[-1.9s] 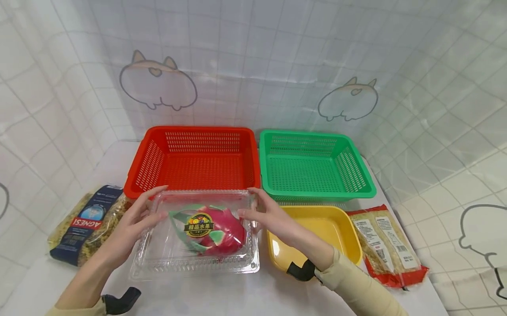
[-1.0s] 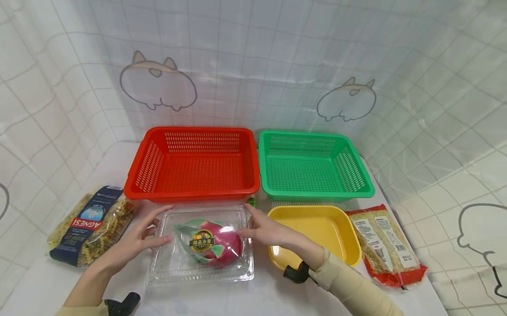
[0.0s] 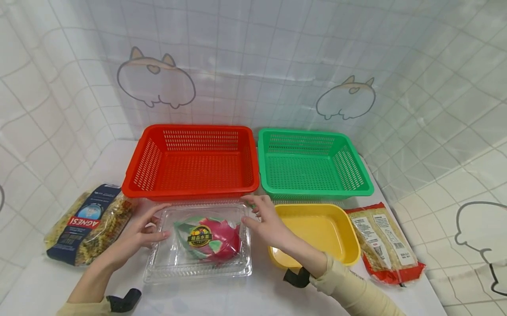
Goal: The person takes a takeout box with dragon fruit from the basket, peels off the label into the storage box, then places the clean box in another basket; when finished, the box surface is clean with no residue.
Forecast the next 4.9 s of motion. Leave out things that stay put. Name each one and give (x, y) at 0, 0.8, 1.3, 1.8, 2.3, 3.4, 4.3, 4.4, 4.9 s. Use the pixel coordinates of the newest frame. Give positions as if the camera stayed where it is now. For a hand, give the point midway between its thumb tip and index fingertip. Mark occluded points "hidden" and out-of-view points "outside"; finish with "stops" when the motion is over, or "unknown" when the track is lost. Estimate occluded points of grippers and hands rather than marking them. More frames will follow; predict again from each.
round black and gold label sticker: (199, 236) (199, 237) (200, 237) (199, 238) (198, 238) (198, 240) (250, 222) (262, 219) (281, 224)
right hand: (232, 211) (191, 237) (192, 239) (193, 239) (194, 235) (198, 236) (250, 219) (260, 216) (278, 221)

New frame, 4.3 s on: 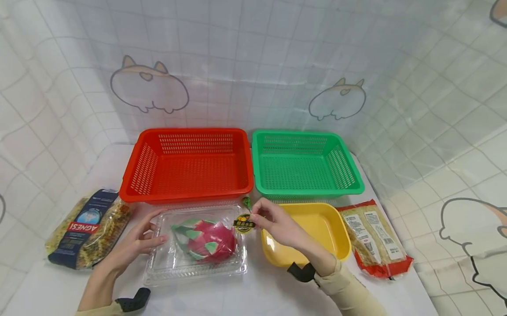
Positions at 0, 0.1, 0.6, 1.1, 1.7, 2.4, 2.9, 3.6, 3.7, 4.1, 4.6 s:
round black and gold label sticker: (244, 223) (256, 220) (275, 223) (274, 222) (271, 231) (272, 233) (270, 233) (274, 231) stops
right hand: (244, 220) (254, 217) (272, 220) (272, 223) (271, 232) (268, 235) (265, 237) (283, 236) (283, 234) (268, 225) (229, 226)

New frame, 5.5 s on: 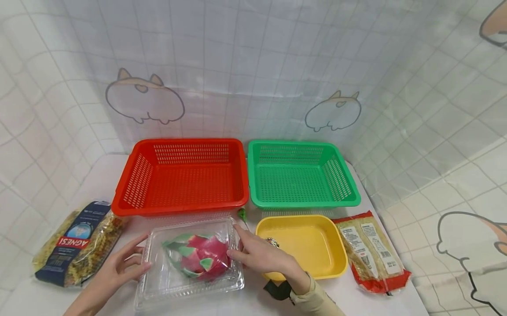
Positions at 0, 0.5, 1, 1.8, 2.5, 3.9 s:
clear plastic takeout box with dragon fruit: (191, 261) (192, 262) (200, 254) (233, 223) (256, 201) (281, 178)
left hand: (140, 248) (141, 250) (144, 246) (177, 217) (207, 190) (240, 156)
right hand: (222, 237) (223, 240) (234, 233) (269, 207) (290, 190) (311, 166)

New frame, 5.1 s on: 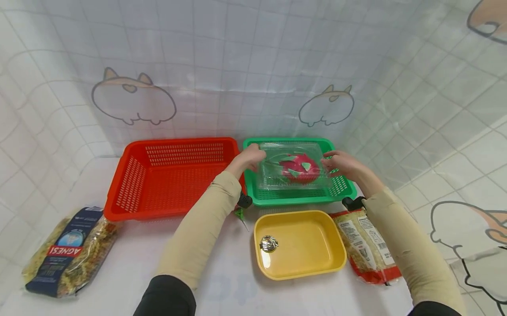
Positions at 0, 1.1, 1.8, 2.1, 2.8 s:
right hand: (317, 158) (311, 165) stops

